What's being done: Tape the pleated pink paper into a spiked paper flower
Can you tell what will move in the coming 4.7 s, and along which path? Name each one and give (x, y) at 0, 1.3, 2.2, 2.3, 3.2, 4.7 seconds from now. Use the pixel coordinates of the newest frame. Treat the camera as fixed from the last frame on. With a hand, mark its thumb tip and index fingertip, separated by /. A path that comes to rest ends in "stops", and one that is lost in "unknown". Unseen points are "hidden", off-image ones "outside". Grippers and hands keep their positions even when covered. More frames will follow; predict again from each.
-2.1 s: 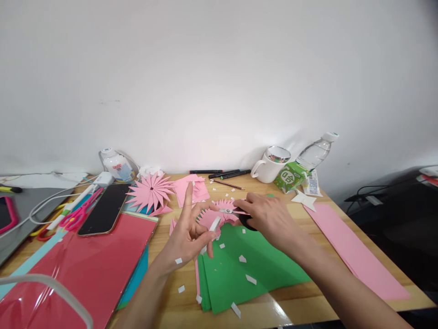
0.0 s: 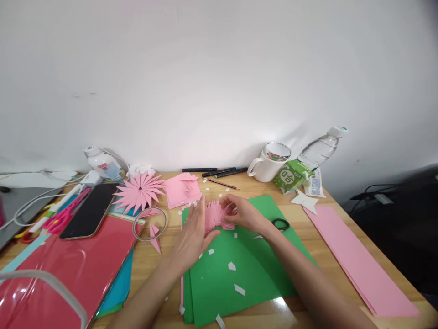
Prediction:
left hand: (217, 229)/(204, 196) (212, 219)/(195, 188) (204, 216)/(191, 198) (204, 211)/(178, 189) (222, 227)/(228, 216) (224, 233)/(234, 222)
right hand: (225, 219)/(222, 209) (217, 209)/(227, 215) (212, 212)/(215, 214) (212, 213)/(213, 210) (224, 201)/(226, 204) (221, 206)/(225, 212)

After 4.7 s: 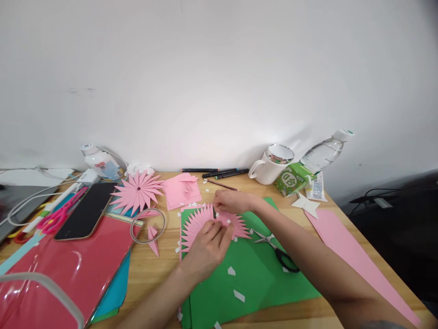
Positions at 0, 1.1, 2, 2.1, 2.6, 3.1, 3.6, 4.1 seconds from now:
left hand: (224, 237)/(235, 226) (224, 238)/(235, 226) (223, 239)/(235, 226) (223, 240)/(235, 226) (223, 239)/(236, 225) (222, 239)/(237, 224) (220, 244)/(240, 222) (217, 246)/(242, 220)
right hand: (221, 208)/(225, 215) (221, 210)/(220, 215) (220, 207)/(220, 213) (220, 207)/(221, 213) (221, 209)/(223, 215) (221, 210)/(221, 214) (225, 208)/(216, 215) (229, 208)/(214, 218)

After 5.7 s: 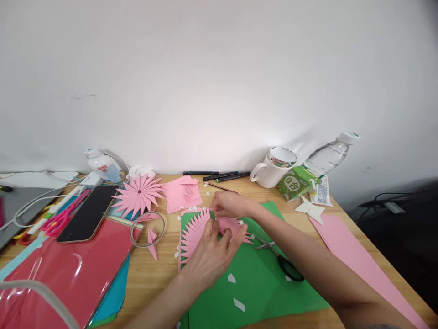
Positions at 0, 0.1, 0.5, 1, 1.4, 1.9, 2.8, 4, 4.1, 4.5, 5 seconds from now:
pleated spiked pink paper fan: (216, 226) (216, 225) (215, 225) (216, 223) (216, 225) (216, 226) (213, 236) (210, 241) stops
left hand: (222, 245)/(243, 226) (221, 246)/(243, 225) (217, 248)/(242, 221) (222, 246)/(243, 223) (221, 247)/(241, 228) (223, 250)/(242, 234) (212, 226)/(186, 201) (207, 226)/(181, 201) stops

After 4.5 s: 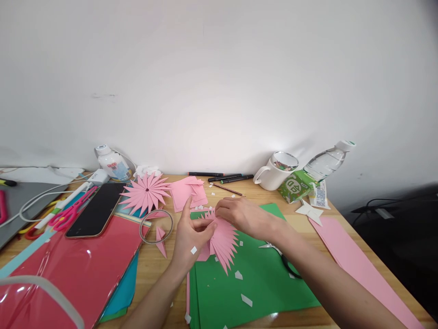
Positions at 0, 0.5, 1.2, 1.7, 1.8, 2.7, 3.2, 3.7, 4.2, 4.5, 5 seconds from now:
right hand: (222, 217)/(223, 223) (219, 217)/(221, 224) (225, 218)/(228, 228) (220, 216)/(216, 218) (219, 217)/(216, 218) (223, 215)/(217, 219) (221, 218)/(219, 221) (224, 218)/(225, 224) (229, 217)/(229, 224) (229, 217)/(229, 226) (227, 220)/(230, 222)

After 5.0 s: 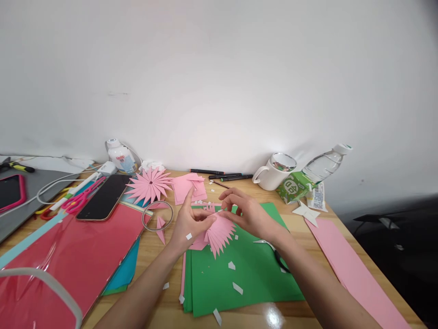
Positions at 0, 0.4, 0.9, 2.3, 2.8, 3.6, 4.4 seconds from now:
pleated spiked pink paper fan: (217, 231) (218, 224) (219, 213) (220, 214) (219, 214) stops
left hand: (218, 216)/(191, 189) (214, 211)/(189, 187) (213, 209)/(188, 189) (211, 229)/(206, 201) (211, 230)/(207, 203) (212, 230)/(209, 206) (212, 231)/(209, 206)
right hand: (223, 211)/(226, 213) (249, 229)/(248, 231) (216, 227)/(214, 223) (227, 219)/(240, 213) (232, 215)/(238, 210) (233, 218)/(234, 210) (216, 230)/(211, 201)

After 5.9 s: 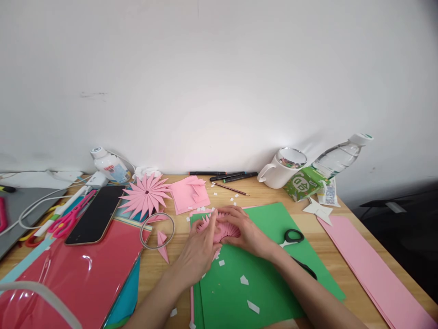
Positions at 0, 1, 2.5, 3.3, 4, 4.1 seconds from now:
pleated spiked pink paper fan: (222, 229) (214, 242) (214, 242) (224, 229) (221, 223) (221, 221)
left hand: (219, 241)/(218, 211) (208, 251)/(185, 207) (182, 237)/(207, 222) (225, 249)/(227, 223) (208, 237)/(220, 224) (207, 235)/(219, 223)
right hand: (221, 241)/(214, 222) (246, 221)/(246, 214) (224, 236)/(221, 230) (259, 230)/(254, 227) (260, 239)/(262, 229) (259, 239)/(262, 229)

